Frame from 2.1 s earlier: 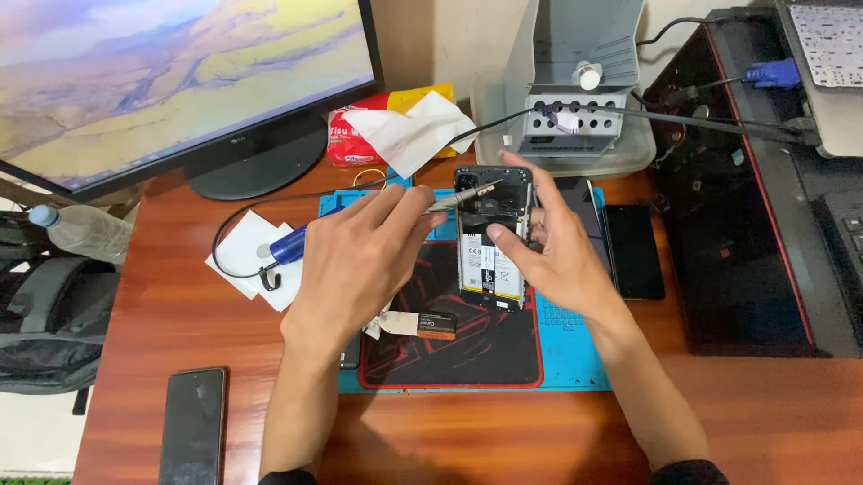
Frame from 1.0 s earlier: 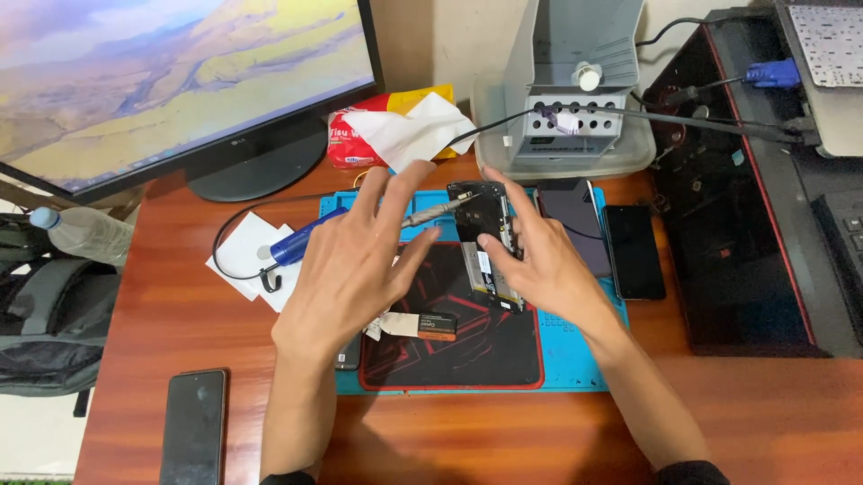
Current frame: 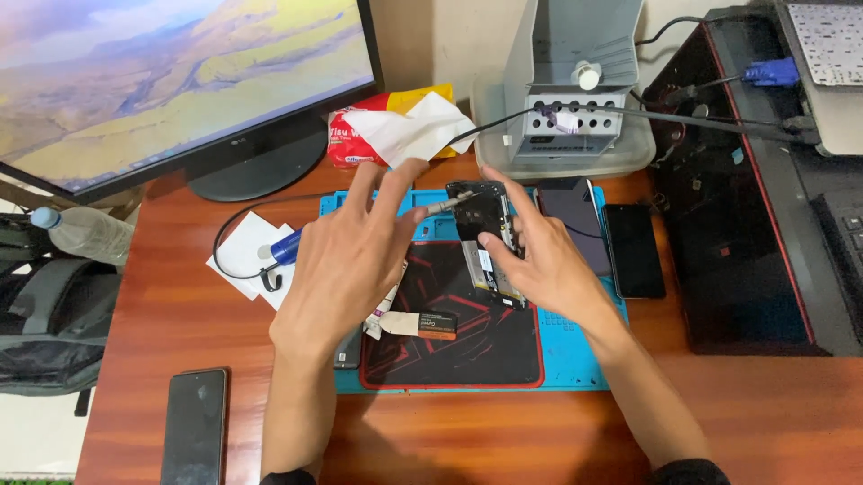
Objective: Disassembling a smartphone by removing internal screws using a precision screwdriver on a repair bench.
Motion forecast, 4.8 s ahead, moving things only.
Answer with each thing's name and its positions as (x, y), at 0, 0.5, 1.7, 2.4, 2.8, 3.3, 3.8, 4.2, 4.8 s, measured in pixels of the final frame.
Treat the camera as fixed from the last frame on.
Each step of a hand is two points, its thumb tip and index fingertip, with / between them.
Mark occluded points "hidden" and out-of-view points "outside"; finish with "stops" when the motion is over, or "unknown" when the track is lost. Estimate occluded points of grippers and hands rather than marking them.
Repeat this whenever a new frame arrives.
silver precision screwdriver: (421, 213) (421, 215) (443, 218) (440, 216) (462, 228) (467, 232) (457, 228) stops
left hand: (421, 211)/(417, 168) (425, 216)/(404, 218) (426, 224)/(416, 221) (425, 223)/(411, 227) (456, 237)/(436, 237) (415, 242)/(452, 241) (455, 221)/(443, 191) (454, 226)/(450, 172) (451, 230)/(454, 178)
right hand: (485, 236)/(485, 164) (484, 236)/(486, 159) (509, 206)/(511, 206) (503, 215)/(498, 161) (501, 219)/(506, 144) (499, 222)/(495, 192) stops

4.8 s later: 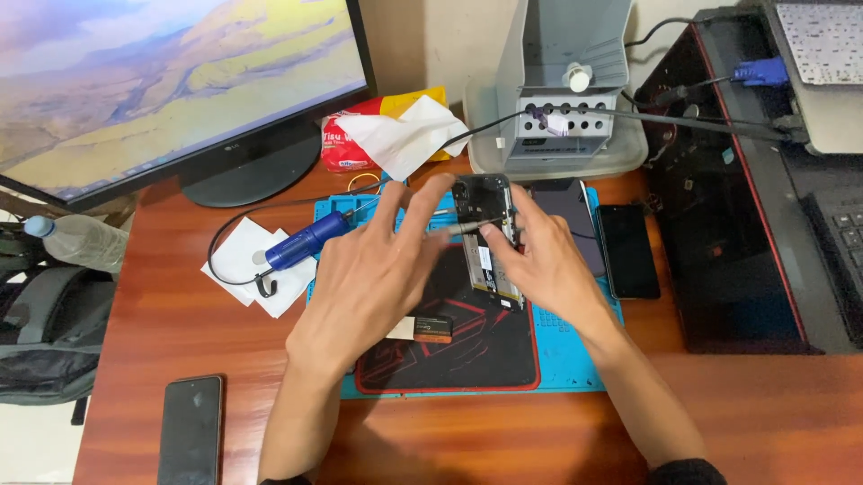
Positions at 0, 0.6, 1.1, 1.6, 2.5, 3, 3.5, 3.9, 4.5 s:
silver precision screwdriver: (446, 232) (442, 236) (445, 232) (432, 216) (440, 226) (395, 197) (402, 206) stops
left hand: (442, 234)/(445, 182) (452, 242)/(450, 190) (441, 236)/(414, 236) (421, 221)/(409, 214) (430, 232)/(415, 237) (384, 207)/(379, 197) (375, 207)/(391, 207) (407, 221)/(384, 198) (391, 226)/(396, 171)
right hand: (486, 227)/(484, 195) (482, 231)/(476, 195) (480, 230)/(478, 200) (498, 216)/(496, 151) (500, 216)/(501, 215) (496, 220)/(490, 179) (484, 237)/(496, 160) (483, 231)/(486, 194) (485, 230)/(504, 225)

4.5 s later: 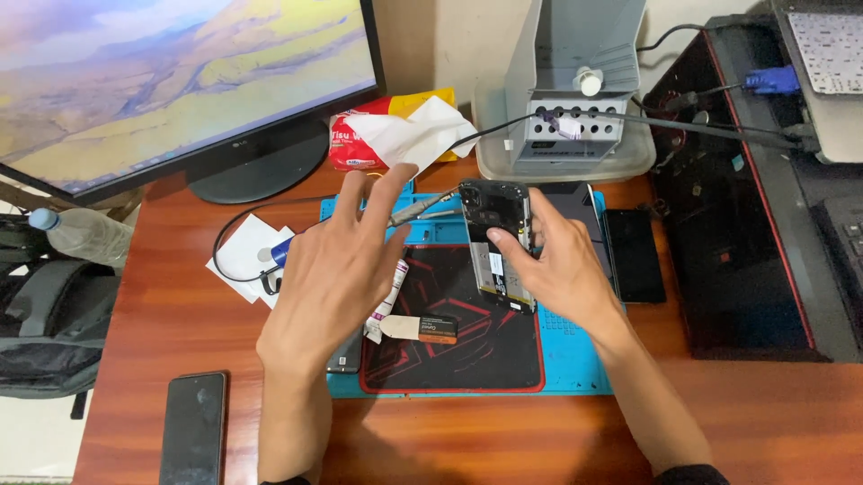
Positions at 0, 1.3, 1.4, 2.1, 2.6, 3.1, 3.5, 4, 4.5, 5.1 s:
opened smartphone with exposed battery: (498, 245) (523, 253) (524, 257) (519, 250) (518, 243) (555, 221) (550, 220) (542, 225) (534, 232) (521, 234)
silver precision screwdriver: (409, 212) (433, 203) (437, 212) (440, 208) (458, 219) (408, 192) (396, 243) (408, 173) (435, 214) (446, 222)
left hand: (403, 227)/(409, 172) (407, 209)/(402, 208) (417, 217)/(410, 211) (417, 216)/(408, 212) (442, 227)/(430, 226) (387, 204)/(379, 204) (401, 251)/(400, 245) (394, 179)/(397, 185) (429, 219)/(426, 213) (449, 228)/(419, 245)
right hand: (494, 233)/(513, 228) (519, 210)/(547, 136) (526, 209)/(544, 143) (519, 220)/(526, 199) (522, 209)/(521, 213) (554, 203)/(568, 171) (551, 204)/(564, 167) (539, 209)/(548, 174) (530, 221)/(540, 180) (515, 235)/(515, 180)

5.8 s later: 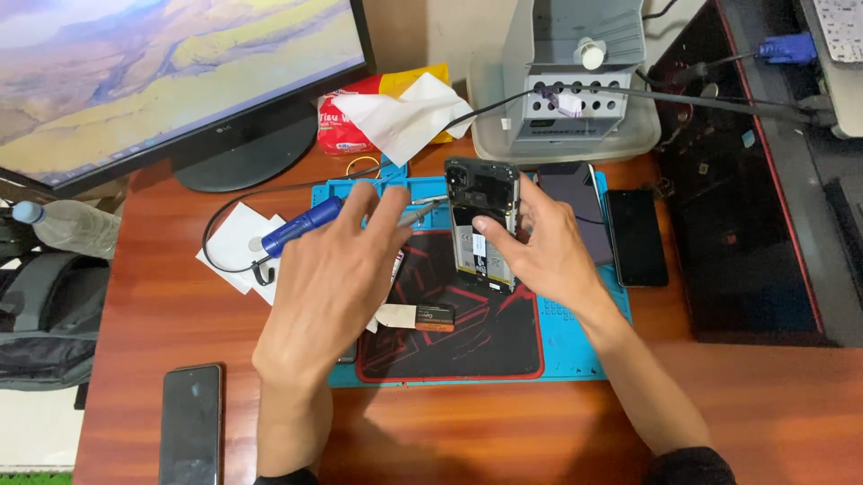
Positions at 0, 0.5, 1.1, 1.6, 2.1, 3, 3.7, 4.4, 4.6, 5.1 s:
opened smartphone with exposed battery: (483, 225) (486, 223) (492, 226) (506, 231) (509, 238) (498, 236) (509, 228) (509, 225) (509, 226) (495, 233)
silver precision screwdriver: (409, 220) (403, 214) (414, 215) (410, 200) (434, 208) (439, 216) (410, 200) (413, 201) (412, 201) (409, 208)
left hand: (406, 226)/(392, 211) (397, 230)/(396, 175) (412, 225)/(386, 231) (395, 211)/(389, 210) (413, 217)/(405, 211) (423, 223)/(414, 217) (393, 206)/(393, 197) (400, 206)/(397, 196) (406, 205)/(399, 199) (415, 215)/(378, 238)
right hand: (479, 220)/(479, 187) (482, 216)/(483, 180) (488, 213)/(493, 172) (505, 212)/(501, 168) (517, 198)/(511, 170) (502, 217)/(477, 190) (503, 219)/(497, 161) (504, 218)/(496, 161) (504, 220)/(494, 165) (489, 229)/(465, 174)

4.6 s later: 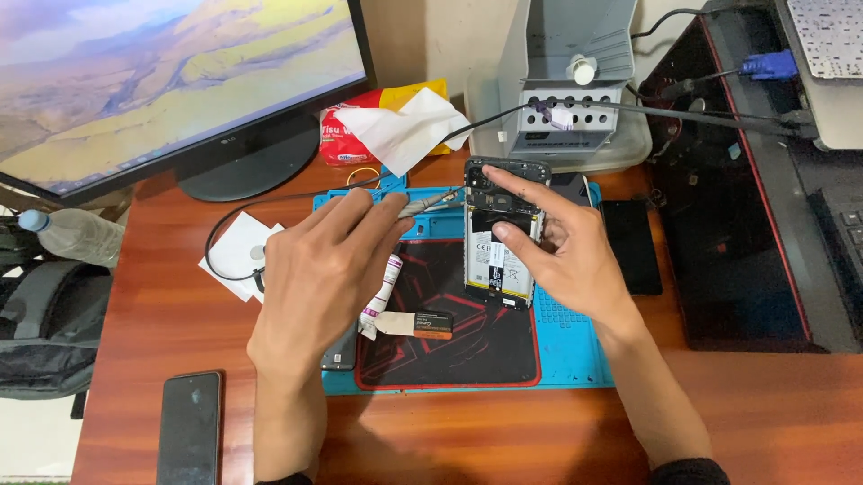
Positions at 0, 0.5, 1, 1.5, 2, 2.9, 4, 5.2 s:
opened smartphone with exposed battery: (504, 233) (491, 240) (492, 237) (489, 238) (488, 238) (497, 236) (505, 249) (493, 239)
silver precision screwdriver: (411, 209) (408, 216) (415, 212) (396, 213) (394, 213) (407, 211) (429, 207) (455, 216)
left hand: (405, 212)/(398, 207) (414, 222)/(378, 245) (416, 208)/(387, 226) (403, 215)/(388, 157) (403, 224)/(391, 152) (400, 214)/(377, 222) (413, 218)/(408, 213) (442, 231)/(434, 215)
right hand: (499, 227)/(489, 175) (485, 236)/(462, 183) (490, 231)/(504, 141) (488, 231)/(499, 145) (487, 229)/(499, 144) (493, 224)/(507, 141) (508, 224)/(509, 153) (494, 230)/(492, 188)

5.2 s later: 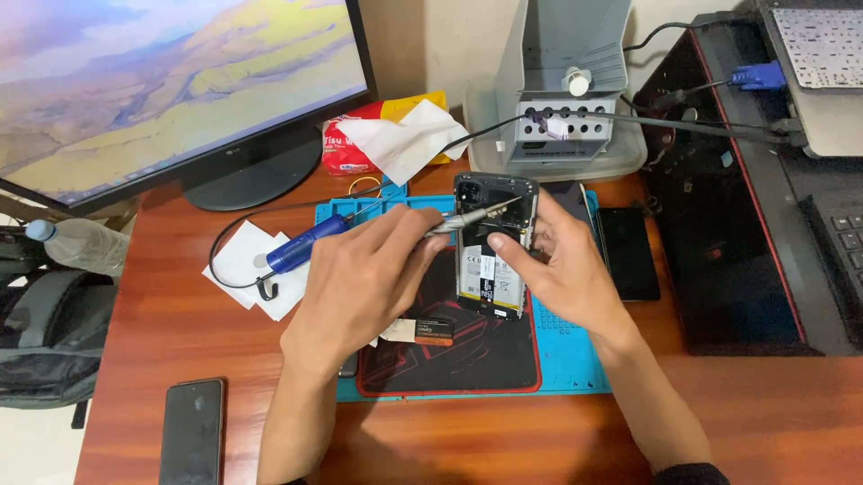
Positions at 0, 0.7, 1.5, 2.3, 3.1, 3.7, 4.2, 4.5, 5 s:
opened smartphone with exposed battery: (492, 247) (488, 251) (492, 254) (480, 266) (481, 266) (478, 274) (491, 265) stops
silver precision screwdriver: (454, 224) (454, 226) (452, 236) (433, 235) (432, 235) (431, 230) (429, 226) (432, 233) (437, 235)
left hand: (442, 238)/(434, 223) (445, 238)/(433, 228) (452, 238)/(410, 271) (433, 238)/(426, 190) (427, 239)/(428, 196) (421, 236)/(397, 245) (408, 232)/(398, 228) (424, 240)/(408, 234) (432, 242)/(416, 235)
right hand: (493, 238)/(491, 197) (488, 241)/(484, 215) (488, 247)/(501, 245) (471, 254)/(498, 258) (474, 252)/(502, 256) (469, 260)/(473, 246) (500, 226)/(502, 216) (501, 228)/(505, 225) (494, 231)/(480, 206)

